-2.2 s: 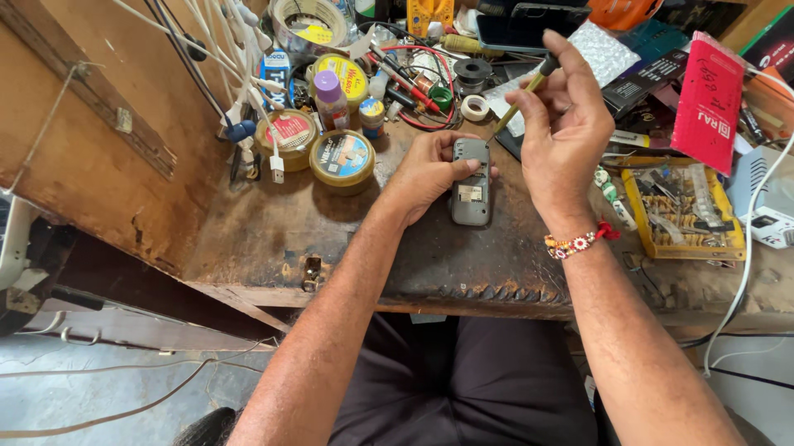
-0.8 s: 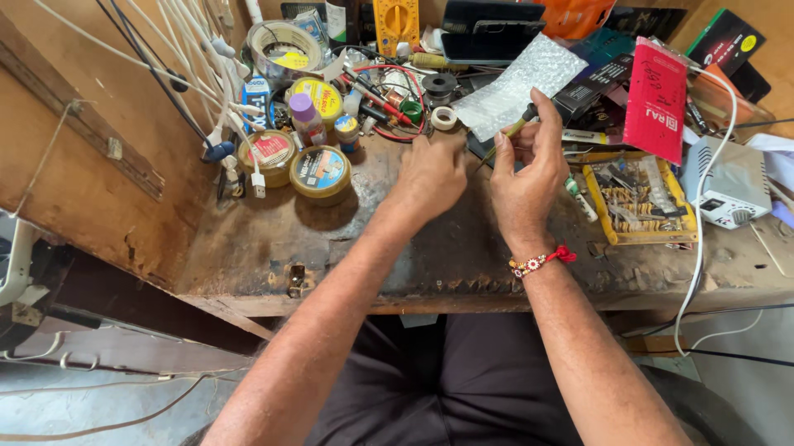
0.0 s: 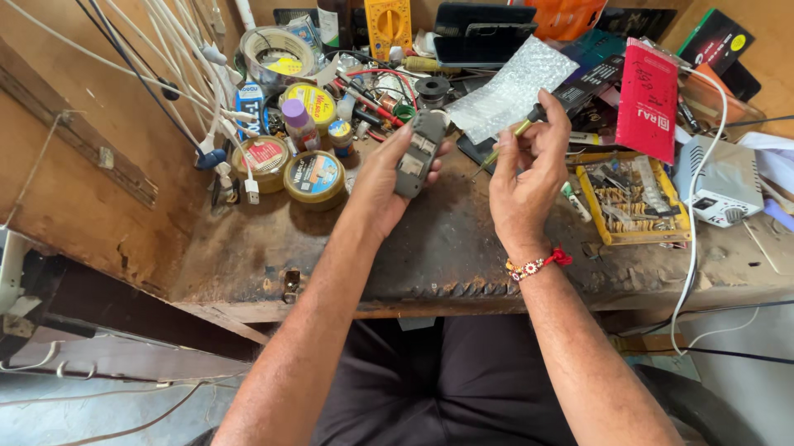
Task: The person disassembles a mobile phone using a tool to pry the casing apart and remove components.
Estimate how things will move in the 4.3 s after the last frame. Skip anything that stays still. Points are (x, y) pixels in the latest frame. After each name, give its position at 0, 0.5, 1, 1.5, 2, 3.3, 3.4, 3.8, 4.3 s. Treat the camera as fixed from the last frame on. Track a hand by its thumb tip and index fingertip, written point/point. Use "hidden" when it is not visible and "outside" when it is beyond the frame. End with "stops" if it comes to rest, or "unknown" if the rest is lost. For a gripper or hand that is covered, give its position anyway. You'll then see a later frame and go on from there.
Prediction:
grey and black keypad phone: (419, 155) (424, 160) (430, 168) (426, 182) stops
yellow-green screwdriver with black cap: (511, 136) (508, 134) (505, 109) (495, 117) (483, 123) (473, 129) (472, 128) stops
left hand: (406, 128)/(428, 120) (413, 139)/(432, 115) (416, 147)/(432, 117) (425, 149)/(428, 140) (432, 157)/(434, 138) stops
right hand: (507, 129)/(544, 95) (504, 130)/(539, 91) (492, 111)/(494, 99) (489, 108)/(499, 105) (487, 114)/(512, 90) (471, 119)/(496, 90) (471, 121)/(499, 89) (457, 119)/(483, 85) (467, 112)/(490, 76)

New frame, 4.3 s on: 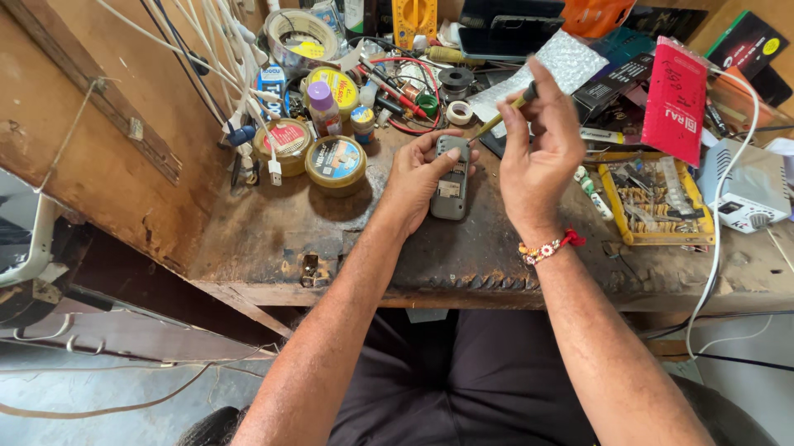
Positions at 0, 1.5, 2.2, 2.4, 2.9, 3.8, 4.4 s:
grey and black keypad phone: (450, 177) (461, 143) (457, 161) (457, 162) (457, 162) (456, 153) (455, 147)
yellow-green screwdriver with black cap: (502, 115) (551, 121) (546, 125) (545, 126) (543, 125) (533, 128) (541, 120)
left hand: (458, 151)/(462, 133) (474, 144)/(467, 128) (467, 143)/(469, 138) (466, 145)/(468, 138) (467, 146)/(468, 136) (483, 166)/(488, 142) (466, 145)/(461, 115)
right hand: (502, 102)/(531, 65) (543, 120)/(595, 91) (553, 118)/(600, 95) (548, 121)/(594, 93) (546, 118)/(589, 89) (534, 122)/(571, 89) (536, 119)/(589, 81)

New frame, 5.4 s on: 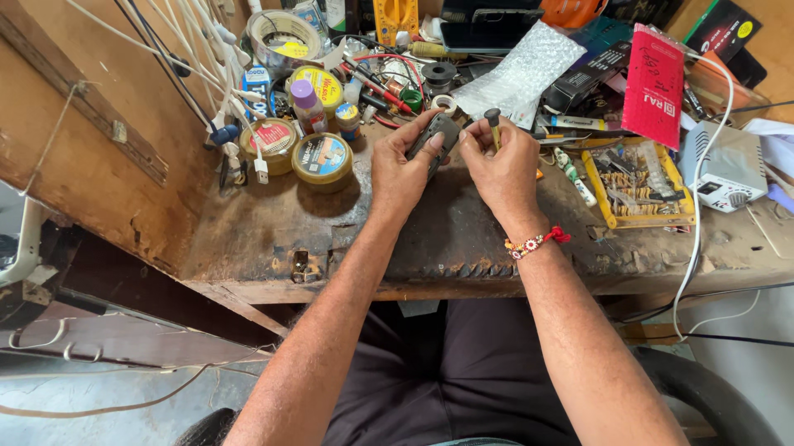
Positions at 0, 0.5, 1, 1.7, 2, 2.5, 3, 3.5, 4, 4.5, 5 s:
grey and black keypad phone: (434, 141) (440, 136) (425, 135) (417, 148) (423, 147) (426, 147) (443, 143) (442, 150) stops
yellow-green screwdriver with black cap: (495, 134) (487, 131) (477, 135) (518, 128) (499, 139) (523, 142) (520, 144) stops
left hand: (443, 138)/(440, 111) (445, 141)/(445, 105) (428, 135)/(424, 109) (400, 118)/(421, 105) (409, 122)/(430, 104) (414, 126)/(428, 104) (440, 132)/(433, 106) (444, 136)/(431, 101) (445, 137)/(433, 101) (446, 137)/(434, 101) (438, 130)/(432, 101)
right hand: (465, 134)/(472, 138) (465, 135)/(472, 142) (468, 136)/(481, 144) (490, 148)/(507, 145) (468, 155)/(507, 136) (524, 147)/(525, 136) (499, 140)/(502, 126) (460, 177)/(454, 159) (458, 181)/(456, 164) (456, 179)/(457, 164) (451, 162)/(455, 165)

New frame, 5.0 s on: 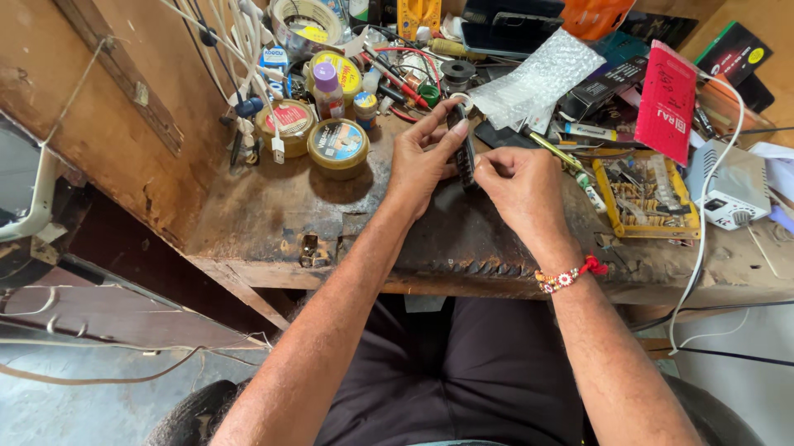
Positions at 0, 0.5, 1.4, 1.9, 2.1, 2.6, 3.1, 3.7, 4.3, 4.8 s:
grey and black keypad phone: (463, 147) (467, 150) (468, 151) (469, 156) (467, 155) (468, 154) (470, 155) (472, 136) (485, 138) (487, 138)
left hand: (464, 127)/(460, 98) (467, 136)/(462, 101) (482, 169)/(461, 105) (482, 171)/(461, 112) (480, 169)/(460, 111) (483, 171)/(460, 112) (485, 172)/(464, 110) (485, 173)/(468, 85) (471, 176)/(486, 83) (470, 176)/(482, 88)
right hand: (476, 160)/(478, 163) (478, 142)/(487, 154) (477, 123)/(484, 137) (475, 115)/(466, 109) (473, 120)/(463, 108) (480, 154)/(470, 110) (479, 121)/(465, 100) (493, 99)/(479, 91) (517, 119)/(501, 103) (516, 109)/(501, 104)

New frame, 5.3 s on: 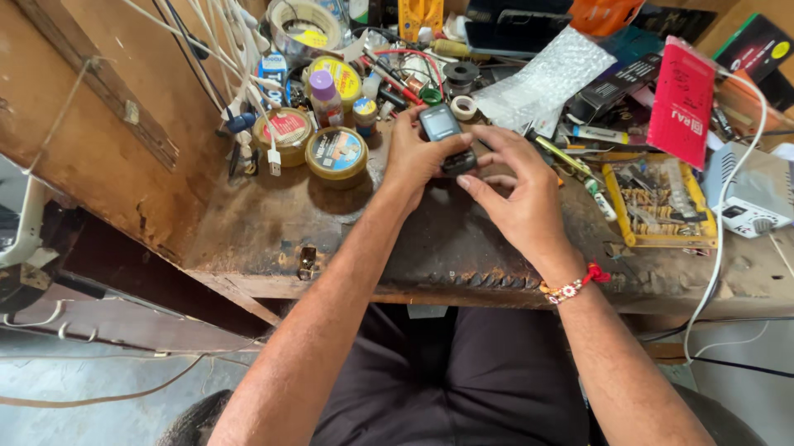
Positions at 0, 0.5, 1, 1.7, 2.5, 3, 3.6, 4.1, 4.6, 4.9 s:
grey and black keypad phone: (447, 139) (470, 139) (451, 143) (449, 154) (460, 161) (465, 134) stops
flat metal pry tool with blue end: (594, 134) (594, 134) (594, 134) (594, 134) (594, 134) (594, 134) (594, 134) (594, 134) (584, 131) (578, 130)
left hand: (468, 135)/(429, 105) (456, 117)/(468, 99) (444, 111)/(463, 117) (453, 115)/(468, 129) (461, 120)/(473, 127) (451, 123)/(448, 100) (460, 122)/(465, 113) (482, 135)/(445, 99) (479, 133)/(455, 95) (479, 133)/(453, 97)
right hand: (466, 181)/(478, 133) (470, 171)/(485, 138) (469, 162)/(457, 131) (456, 170)/(450, 128) (467, 161)/(467, 139) (491, 145)/(498, 122) (476, 167)/(478, 157) (493, 150)/(497, 146) (587, 115)/(587, 114) (577, 137)/(589, 126)

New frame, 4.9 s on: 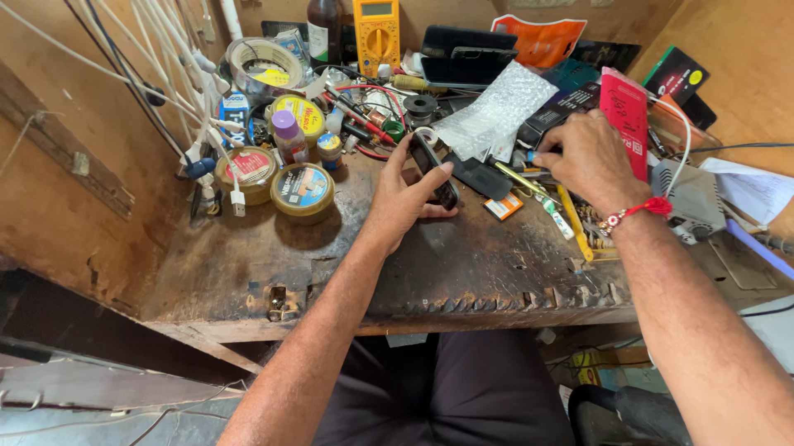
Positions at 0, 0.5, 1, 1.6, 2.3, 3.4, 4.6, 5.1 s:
grey and black keypad phone: (433, 171) (434, 170) (432, 169) (431, 169) (424, 168) (425, 170) (415, 172) (421, 166)
flat metal pry tool with blue end: (536, 157) (537, 161) (542, 154) (548, 116) (462, 187) (463, 197) (449, 200) (461, 205)
long black cardboard box: (558, 113) (563, 108) (558, 109) (533, 115) (556, 111) stops
left hand: (445, 166)/(418, 133) (447, 167)/(416, 133) (450, 174)/(409, 133) (447, 173)/(409, 134) (443, 169)/(402, 134) (443, 176)/(401, 138) (435, 164)/(408, 145) (444, 175)/(415, 148)
right hand: (536, 164)/(546, 153) (531, 162)/(539, 149) (537, 159)/(546, 144) (542, 119)/(548, 112) (462, 198)/(461, 176) (458, 195)/(453, 186) (445, 199)/(439, 190) (449, 207)/(448, 187)

